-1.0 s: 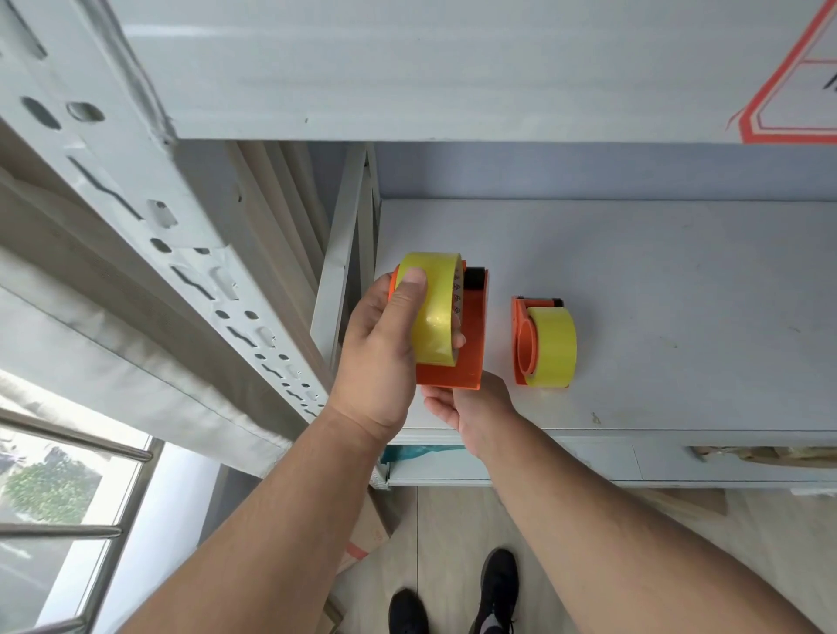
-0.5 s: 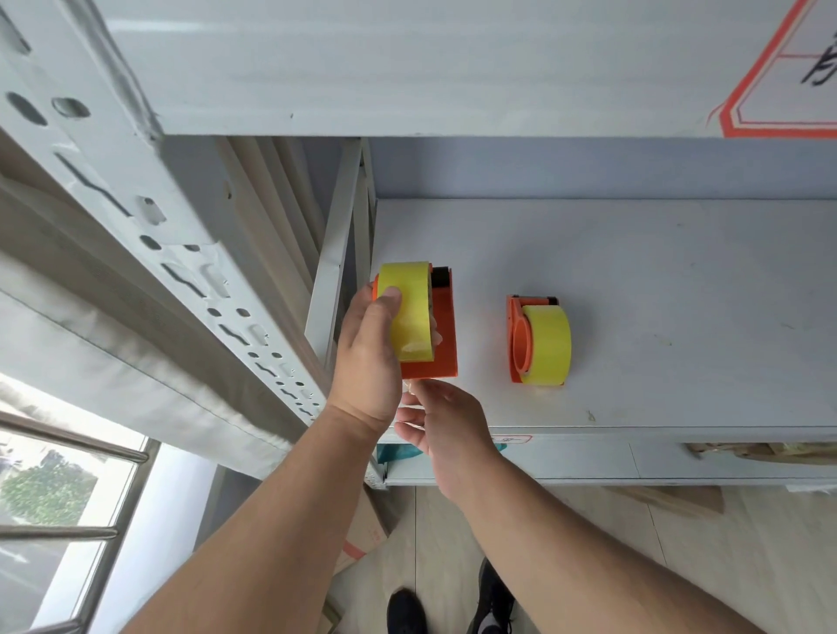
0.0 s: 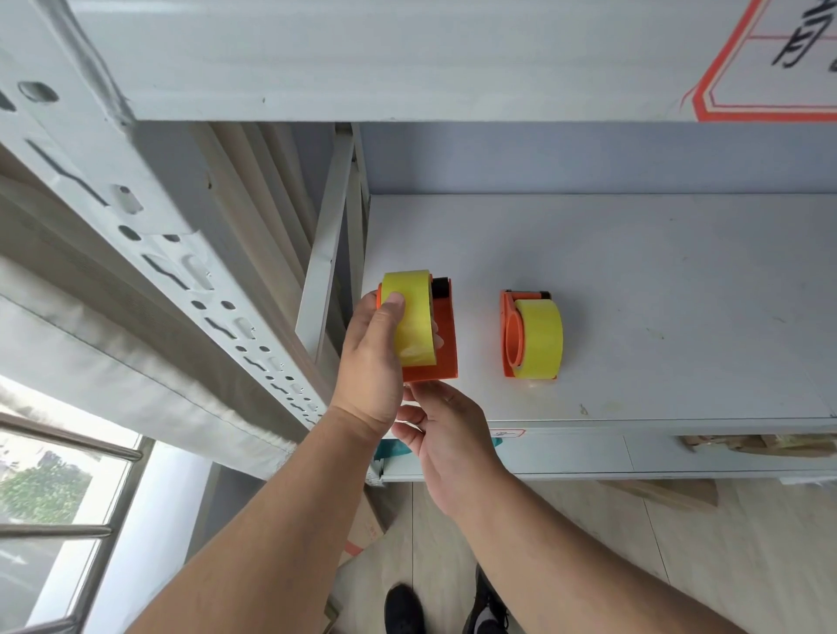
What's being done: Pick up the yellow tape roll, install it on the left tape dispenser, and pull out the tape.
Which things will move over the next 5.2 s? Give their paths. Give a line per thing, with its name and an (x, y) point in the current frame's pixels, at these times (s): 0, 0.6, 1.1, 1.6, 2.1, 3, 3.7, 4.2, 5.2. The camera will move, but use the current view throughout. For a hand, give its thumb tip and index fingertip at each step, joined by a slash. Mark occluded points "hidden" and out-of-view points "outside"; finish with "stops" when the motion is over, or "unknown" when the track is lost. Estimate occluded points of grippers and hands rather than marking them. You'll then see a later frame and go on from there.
yellow tape roll: (409, 318) (424, 324) (420, 315) (431, 317) (420, 339) (413, 342) (415, 345) stops
left hand: (395, 297)/(410, 294) (418, 305)/(431, 305) (409, 287)/(427, 298) (423, 296)/(434, 300) (414, 337)/(426, 333) (407, 337)/(423, 337) (406, 341)/(421, 340) (416, 344)/(426, 337) (414, 351)/(427, 344)
right hand: (414, 378)/(403, 381) (423, 386)/(410, 385) (425, 379)/(412, 390) (431, 377)/(419, 394) (419, 393)/(411, 384) (421, 403)/(411, 399) (438, 395)/(428, 386) (422, 400)/(445, 387) (440, 305)/(421, 280)

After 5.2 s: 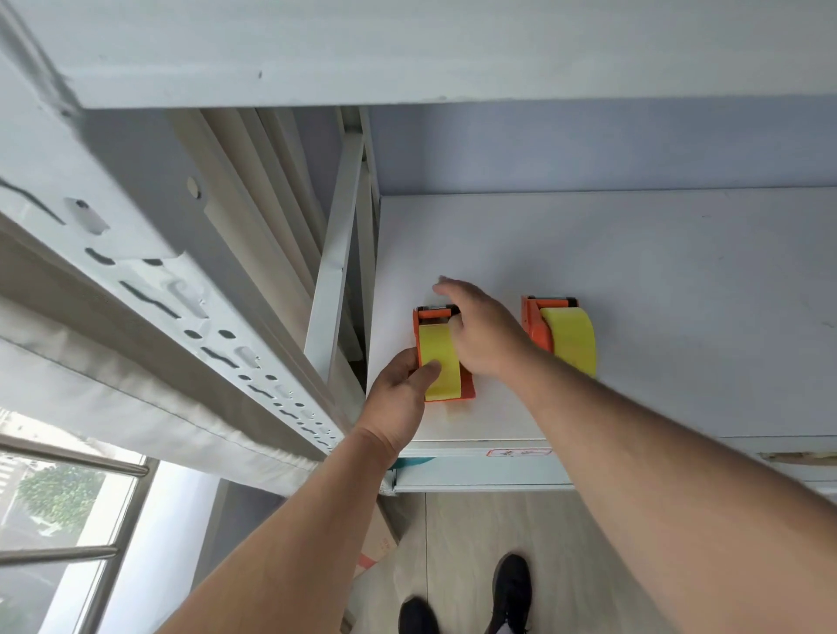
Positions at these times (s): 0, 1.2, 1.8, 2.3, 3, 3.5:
left hand: (433, 366)/(447, 358) (435, 364)/(412, 347) (428, 378)/(426, 361) (430, 382)/(432, 369) (432, 381)/(435, 366) (429, 382)/(429, 359)
right hand: (459, 316)/(438, 288) (471, 274)/(475, 283) (462, 308)/(457, 316) (438, 311)/(441, 325) (434, 297)/(445, 313) (481, 284)/(480, 287)

